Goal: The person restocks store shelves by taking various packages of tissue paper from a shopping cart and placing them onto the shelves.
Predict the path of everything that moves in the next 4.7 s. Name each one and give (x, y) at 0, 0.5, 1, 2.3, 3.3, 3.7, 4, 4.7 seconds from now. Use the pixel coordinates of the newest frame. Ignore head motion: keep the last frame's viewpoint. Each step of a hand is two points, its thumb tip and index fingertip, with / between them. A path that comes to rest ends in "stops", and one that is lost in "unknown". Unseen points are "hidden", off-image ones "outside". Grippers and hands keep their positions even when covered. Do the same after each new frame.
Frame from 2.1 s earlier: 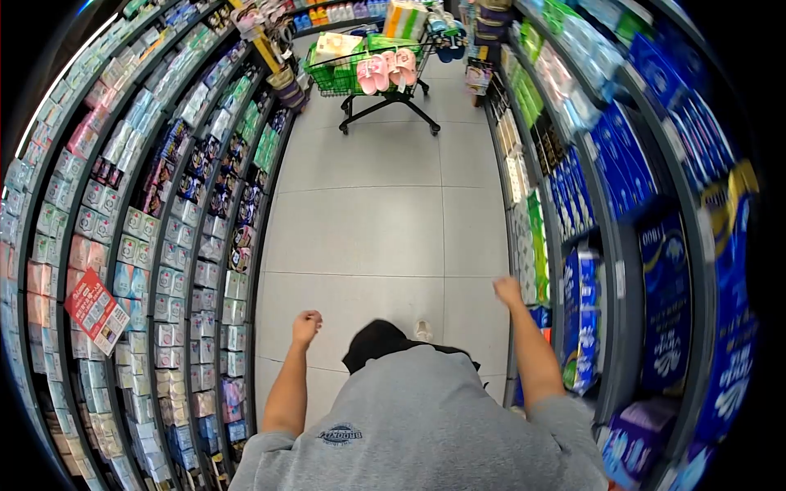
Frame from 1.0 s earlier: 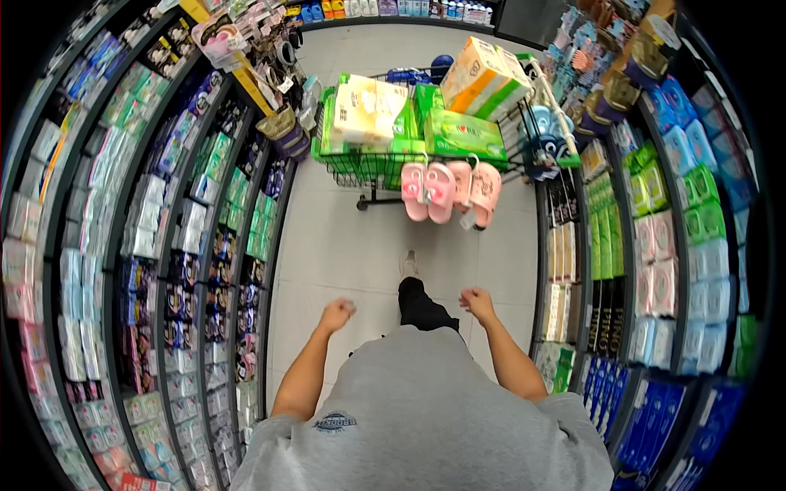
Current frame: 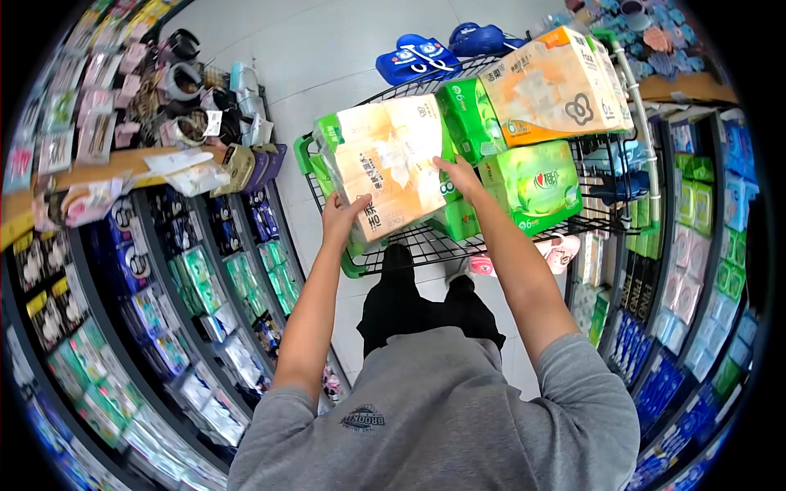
cream tissue pack with green trim (8-pack): (391, 166) (383, 163) (581, 405) outside outside outside outside outside
left hand: (367, 194)/(351, 189) (359, 211)/(329, 189) (521, 437)/(563, 409) outside outside outside outside outside
right hand: (435, 157)/(448, 155) (460, 157)/(446, 155) (557, 377)/(605, 356) outside outside outside outside outside

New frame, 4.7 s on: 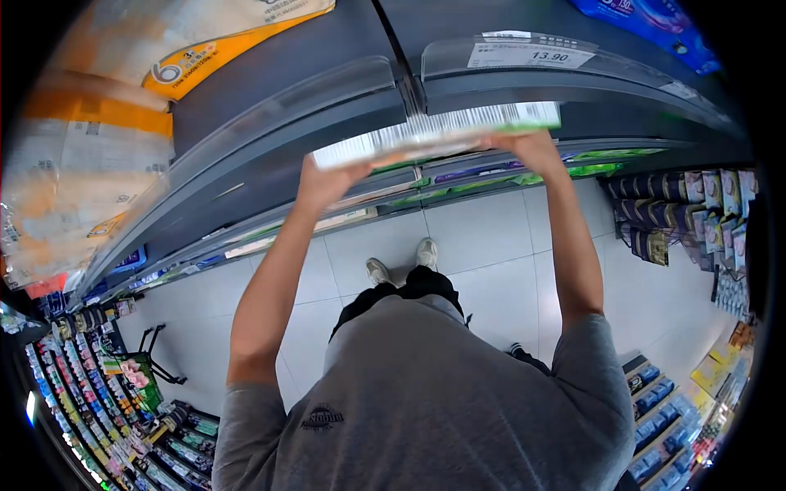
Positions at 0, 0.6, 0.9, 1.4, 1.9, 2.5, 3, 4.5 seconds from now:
cream tissue pack with green trim (8-pack): (436, 137) (436, 138) (430, 125) (391, 137) stops
left hand: (365, 167)/(356, 149) (372, 156)/(355, 143) (341, 210)/(327, 193) (306, 403)/(309, 404) (196, 460)/(201, 456) (138, 470)/(139, 465) (124, 457)/(126, 452) (117, 378)/(118, 376)
right hand: (488, 137)/(490, 117) (470, 135)/(478, 119) (459, 146)/(489, 124) (299, 321)/(299, 318) (331, 324)/(339, 323) (165, 365)/(168, 363) (165, 344)/(166, 342) (108, 374)/(105, 369)

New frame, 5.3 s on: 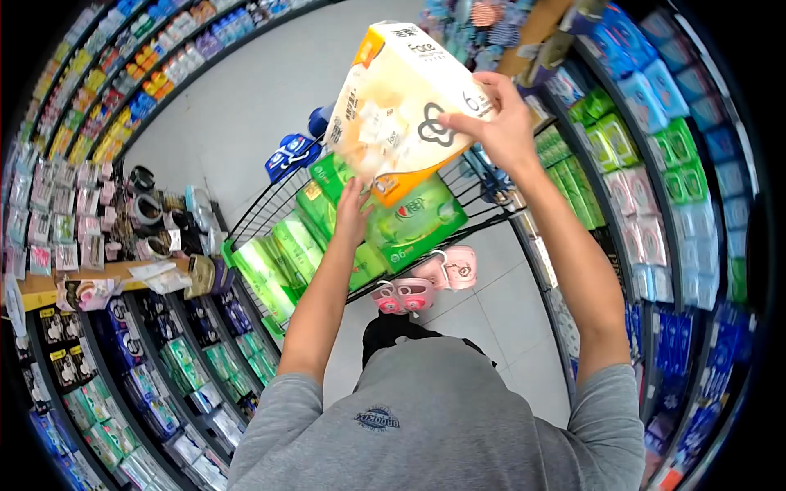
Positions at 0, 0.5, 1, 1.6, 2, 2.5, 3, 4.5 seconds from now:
cream tissue pack with orange trim: (405, 113) (650, 469) hidden outside outside outside outside outside
left hand: (364, 179)/(366, 171) (538, 323)/(542, 310) (600, 465)/(606, 456) outside outside outside outside outside
right hand: (448, 118)/(477, 81) (606, 394)/(627, 381) (600, 489)/(605, 489) outside outside outside outside outside

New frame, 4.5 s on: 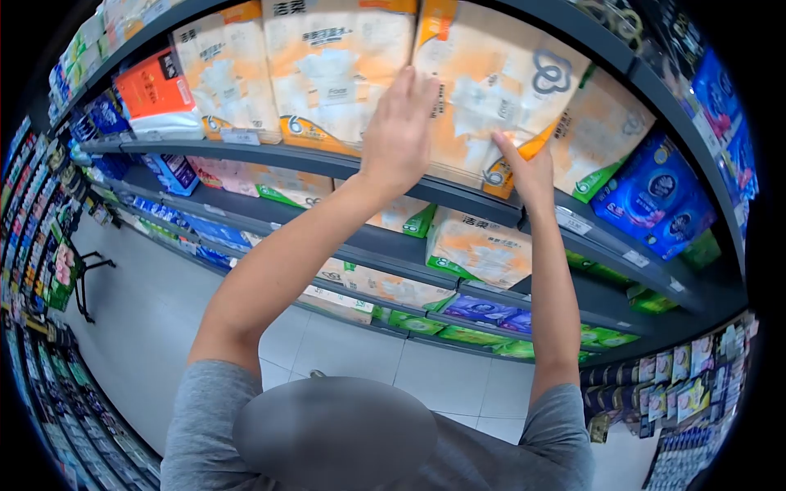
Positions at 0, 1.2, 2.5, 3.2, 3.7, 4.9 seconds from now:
left hand: (422, 123)/(431, 80) (188, 487)/(190, 489) (87, 354)/(88, 355) (64, 303)/(65, 304) (56, 277)/(58, 278) (43, 237)/(46, 234)
right hand: (496, 133)/(508, 126) (245, 360)/(251, 361) (119, 263)/(121, 265) (77, 230)/(78, 231) (51, 225)/(53, 218) (39, 219)/(42, 211)

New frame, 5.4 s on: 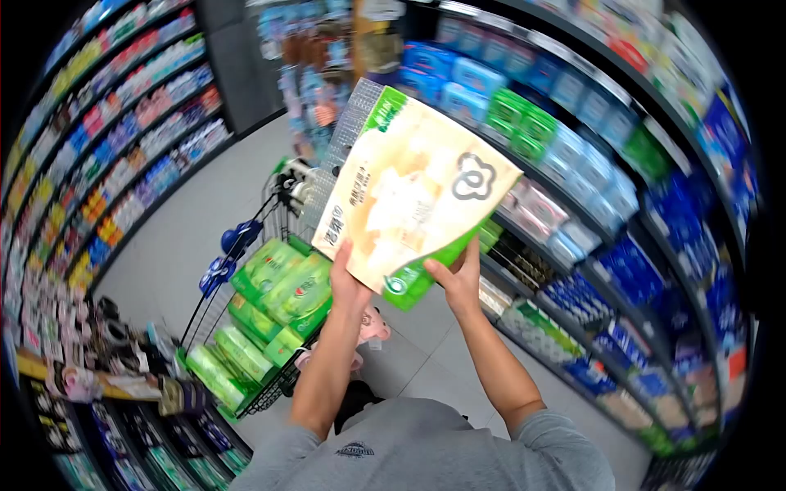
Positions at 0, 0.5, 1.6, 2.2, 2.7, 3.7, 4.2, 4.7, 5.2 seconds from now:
cream tissue pack with green trim (6-pack): (415, 196) (618, 406) (661, 482) hidden hidden hidden hidden hidden hidden
left hand: (345, 241)/(362, 224) (621, 391)/(618, 369) (671, 474)/(672, 465) unknown
right hand: (437, 254)/(462, 219) (631, 437)/(639, 416) outside unknown

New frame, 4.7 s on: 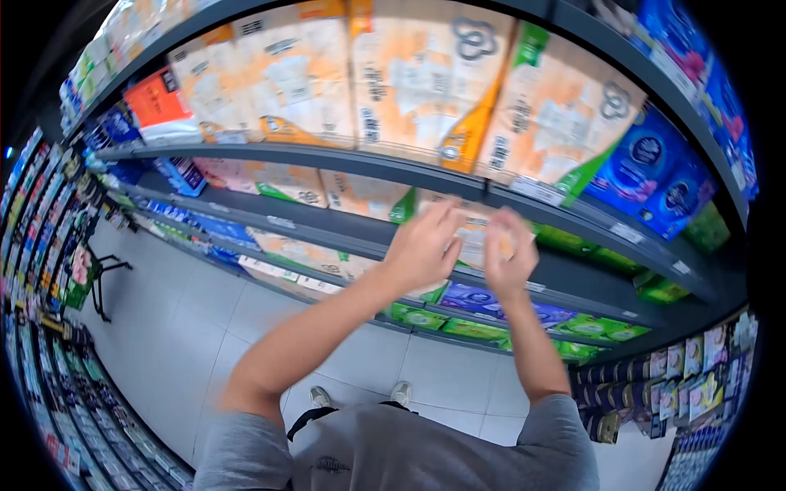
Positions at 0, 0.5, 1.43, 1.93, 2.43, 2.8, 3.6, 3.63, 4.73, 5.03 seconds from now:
green and black wire shopping cart: (81, 277) (81, 277) (81, 277) (81, 277) (81, 277) (81, 277) (81, 268) (82, 268) (99, 270) (102, 269)
left hand: (457, 238)/(464, 215) (207, 455)/(209, 457) (153, 412)/(156, 415) (155, 396)/(158, 398) (92, 341)/(95, 344) (96, 328)/(98, 332) (79, 312)/(80, 313) (79, 313)/(81, 314) (74, 280)/(72, 279) (76, 282)/(74, 278)
right hand: (492, 224)/(500, 215) (241, 336)/(242, 325) (203, 316)/(209, 314) (134, 305)/(138, 305) (127, 279)/(129, 279) (121, 275)/(124, 276) (78, 230)/(76, 223) (78, 229)/(76, 223) (81, 239)/(81, 236) (83, 242)/(84, 240)

